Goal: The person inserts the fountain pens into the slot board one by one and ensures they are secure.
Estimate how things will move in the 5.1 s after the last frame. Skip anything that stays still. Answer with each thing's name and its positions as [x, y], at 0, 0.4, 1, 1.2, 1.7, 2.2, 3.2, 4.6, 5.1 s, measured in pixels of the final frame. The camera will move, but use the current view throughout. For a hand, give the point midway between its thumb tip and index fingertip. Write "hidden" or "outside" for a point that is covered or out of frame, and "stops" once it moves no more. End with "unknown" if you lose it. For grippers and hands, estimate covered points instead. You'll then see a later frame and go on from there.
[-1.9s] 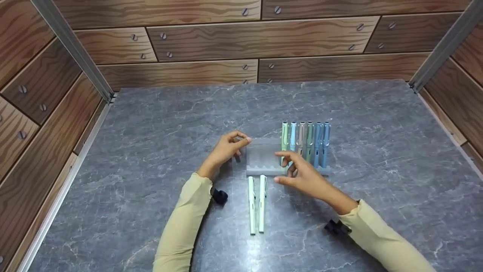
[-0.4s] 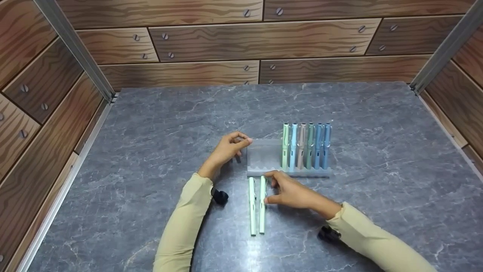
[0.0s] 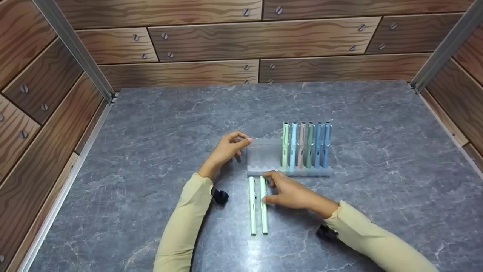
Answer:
pale green fountain pen: [264, 205] [264, 207] [263, 207] [265, 209] [265, 211] [265, 211] [268, 208] [275, 176] [279, 157]
right hand: [269, 190] [268, 192] [267, 192] [267, 194] [268, 196] [266, 195] [270, 192] [278, 161] [284, 145]

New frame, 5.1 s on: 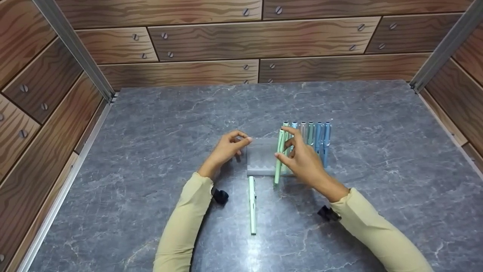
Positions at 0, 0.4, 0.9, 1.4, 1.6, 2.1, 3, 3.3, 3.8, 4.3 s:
pale green fountain pen: [279, 156] [280, 150] [280, 146] [280, 148] [280, 148] [279, 148] [277, 145] stops
right hand: [284, 145] [286, 139] [286, 138] [284, 142] [284, 142] [285, 141] [281, 146] [275, 157] [265, 178] [257, 190]

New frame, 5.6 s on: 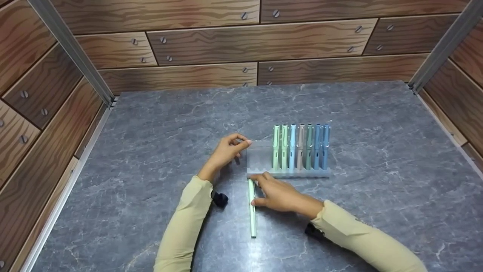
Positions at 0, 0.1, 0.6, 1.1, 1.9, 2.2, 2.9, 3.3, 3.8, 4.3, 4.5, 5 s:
pale green fountain pen: [253, 209] [253, 208] [252, 210] [251, 211] [249, 211] [250, 211] [253, 209] [259, 203] [268, 183] [270, 168] [271, 161] [271, 152]
right hand: [256, 191] [256, 191] [257, 195] [255, 195] [254, 195] [255, 194] [255, 193] [258, 186] [269, 167] [274, 154] [275, 150] [276, 142]

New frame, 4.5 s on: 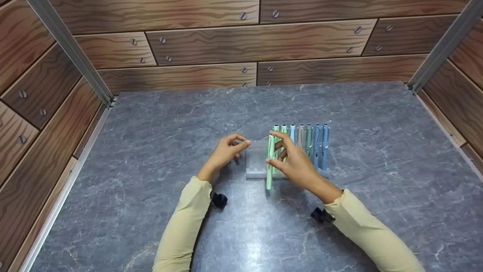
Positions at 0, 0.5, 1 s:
pale green fountain pen: [270, 162] [271, 152] [272, 149]
right hand: [274, 150] [275, 142] [277, 139]

